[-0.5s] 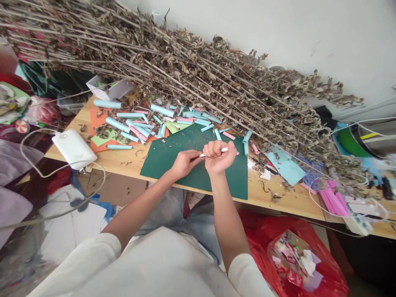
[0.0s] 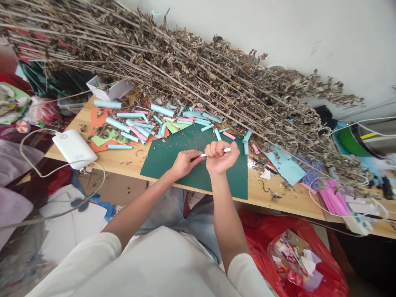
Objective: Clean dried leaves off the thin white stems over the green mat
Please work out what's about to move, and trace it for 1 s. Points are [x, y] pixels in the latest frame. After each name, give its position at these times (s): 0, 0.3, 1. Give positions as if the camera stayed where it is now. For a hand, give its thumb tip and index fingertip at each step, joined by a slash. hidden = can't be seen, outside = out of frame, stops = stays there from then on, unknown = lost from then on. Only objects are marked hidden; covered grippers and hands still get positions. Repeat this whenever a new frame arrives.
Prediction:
right hand: [235, 139]/[223, 157] [232, 136]/[219, 156] [246, 135]/[228, 155]

